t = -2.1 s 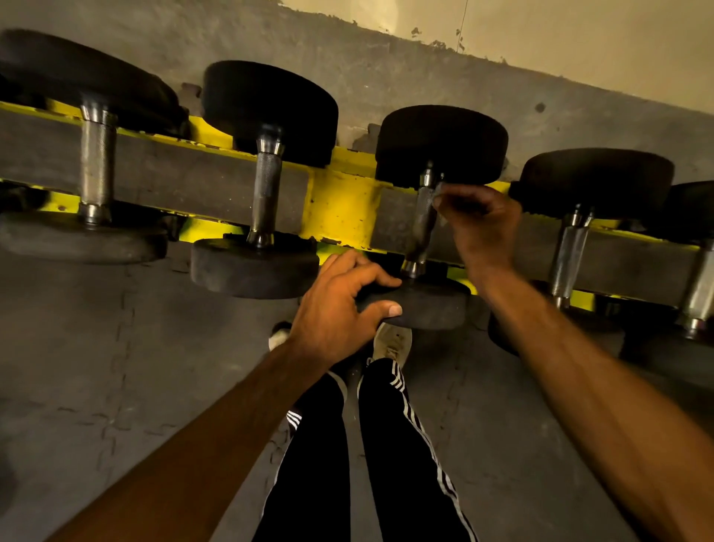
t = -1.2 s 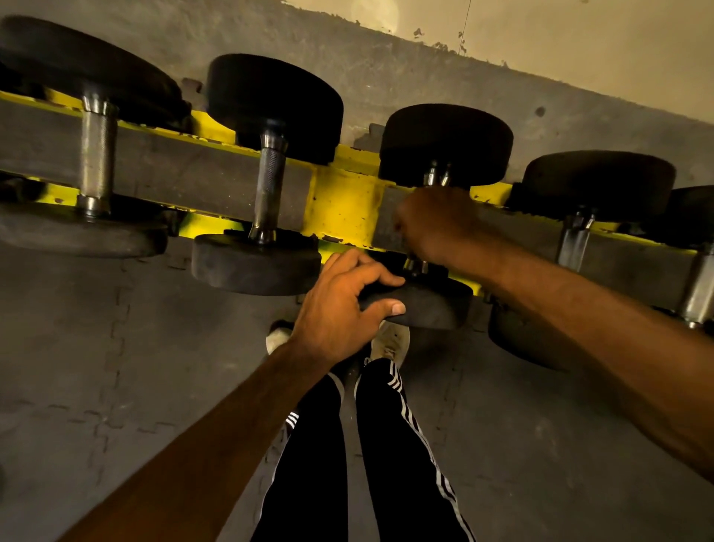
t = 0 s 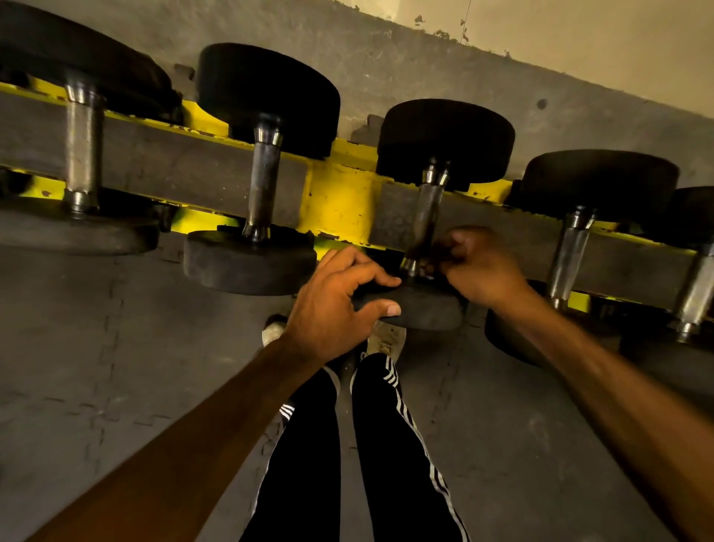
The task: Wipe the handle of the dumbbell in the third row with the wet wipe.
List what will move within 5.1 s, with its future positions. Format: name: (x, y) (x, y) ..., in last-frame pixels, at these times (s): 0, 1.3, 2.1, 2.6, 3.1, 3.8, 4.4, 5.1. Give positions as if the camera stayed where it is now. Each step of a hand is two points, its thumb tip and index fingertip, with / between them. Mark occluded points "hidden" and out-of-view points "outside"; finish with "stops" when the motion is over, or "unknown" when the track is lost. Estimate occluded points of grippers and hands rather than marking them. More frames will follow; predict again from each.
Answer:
small crumpled white wet wipe: (427, 266) (428, 201) (441, 188) (449, 180) (432, 177) (408, 173) (435, 233) (421, 192)
right hand: (428, 267)/(431, 254) (430, 202)/(427, 199) (441, 197)/(425, 191) (451, 184)/(461, 176) (403, 207)/(401, 206) (422, 188)/(410, 170) (430, 234)/(436, 223) (427, 193)/(419, 186)

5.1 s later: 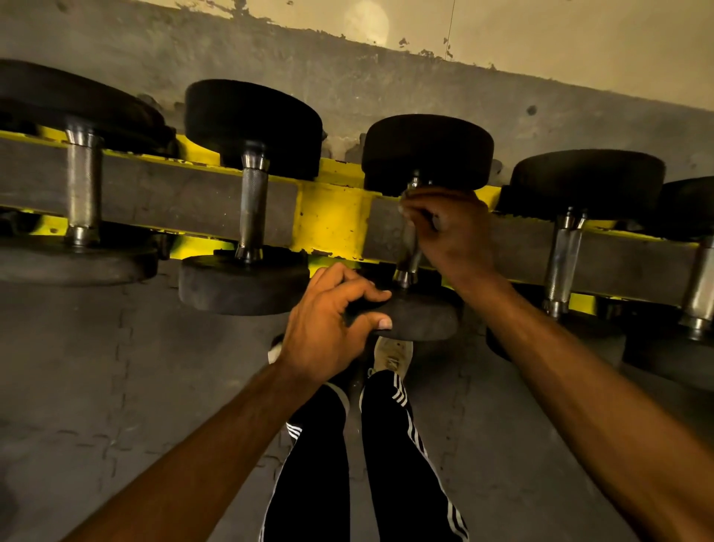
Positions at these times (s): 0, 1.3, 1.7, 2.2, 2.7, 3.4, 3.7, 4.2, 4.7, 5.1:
small crumpled white wet wipe: (405, 204) (471, 359) hidden hidden hidden outside outside (563, 308) (551, 311) (545, 308)
left hand: (391, 319)/(387, 290) (425, 394)/(408, 328) unknown
right hand: (411, 205)/(403, 199) (481, 371)/(480, 347) unknown

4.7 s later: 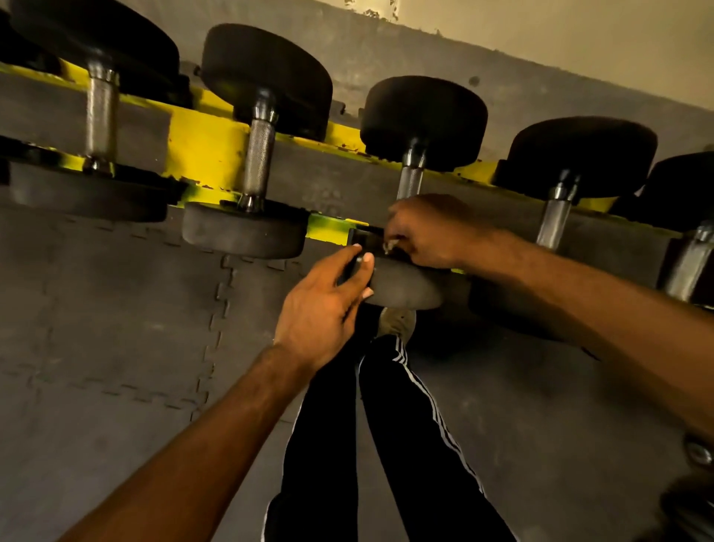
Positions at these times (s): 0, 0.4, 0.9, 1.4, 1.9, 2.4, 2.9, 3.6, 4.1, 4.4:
small crumpled white wet wipe: (388, 246) (385, 244) (414, 247) (416, 247) hidden hidden hidden (407, 207) (387, 232) (389, 229)
left hand: (364, 288)/(369, 256) (362, 291)/(367, 259) (362, 289)/(369, 257) (362, 291)/(368, 257) (362, 290)/(366, 254) (363, 290)/(366, 257) (362, 289)/(365, 257) (377, 283)/(367, 261) stops
right hand: (399, 243)/(395, 245) (394, 242)/(385, 242) (416, 248)/(415, 250) (417, 250)/(408, 239) (412, 247)/(405, 239) (377, 226)/(377, 227) (388, 233)/(380, 234) (409, 207)/(409, 201) (390, 224)/(389, 228) (393, 216)/(396, 216)

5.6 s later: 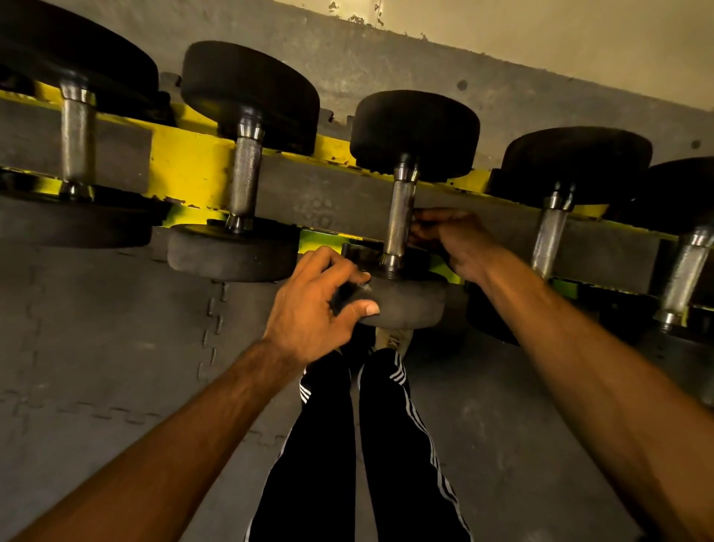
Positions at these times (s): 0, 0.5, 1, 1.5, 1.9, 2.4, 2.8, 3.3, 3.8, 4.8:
small crumpled white wet wipe: hidden hidden (396, 193) (402, 200) (407, 206) (412, 213) (403, 202) (408, 192) (402, 207) hidden
right hand: (413, 232)/(407, 219) (408, 246)/(400, 239) (396, 199)/(395, 190) (364, 227)/(362, 228) (379, 254)/(379, 251) (412, 211)/(414, 210) (403, 197)/(405, 197) (403, 201)/(401, 194) (396, 208)/(400, 209) (392, 194)/(382, 179)

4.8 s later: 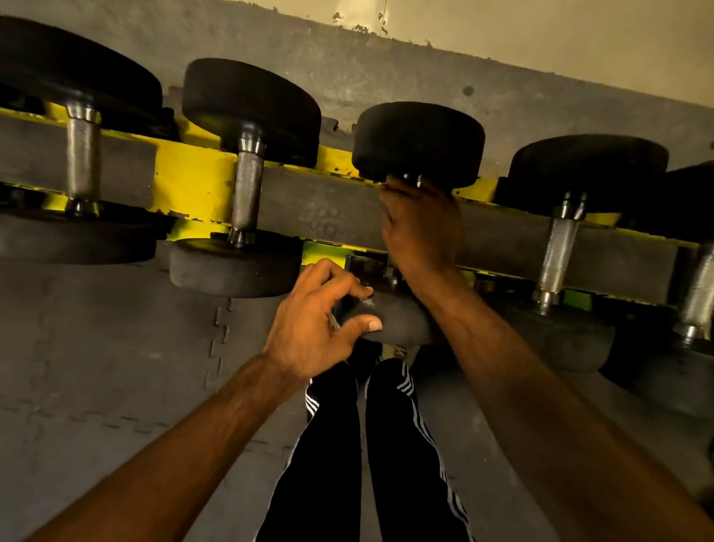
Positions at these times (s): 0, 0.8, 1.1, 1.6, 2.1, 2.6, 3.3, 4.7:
small crumpled white wet wipe: hidden (393, 189) (390, 204) (385, 225) (417, 210) (417, 253) (419, 225) hidden
right hand: (395, 206)/(384, 191) (399, 192)/(399, 183) (381, 243)/(375, 234) (390, 222)/(387, 222) (414, 212)/(419, 207) (416, 258)/(416, 245) (416, 229)/(418, 219) (370, 243)/(369, 237)

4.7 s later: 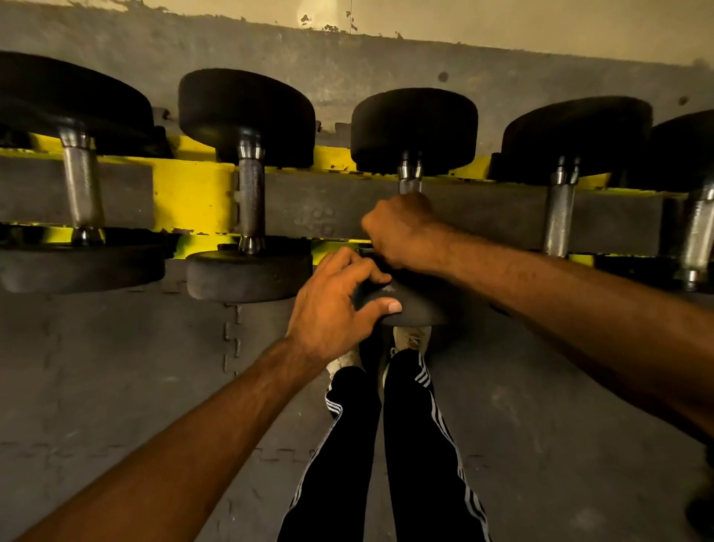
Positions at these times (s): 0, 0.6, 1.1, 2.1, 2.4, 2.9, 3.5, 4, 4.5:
small crumpled white wet wipe: hidden (416, 229) hidden hidden hidden (425, 194) (425, 190) (425, 188) (391, 212)
right hand: (380, 232)/(377, 227) (414, 232)/(419, 223) (431, 222)/(418, 210) (397, 225)/(388, 222) (392, 213)/(388, 210) (427, 186)/(430, 183) (423, 200)/(415, 191) (421, 191)/(428, 179) (398, 217)/(393, 211)

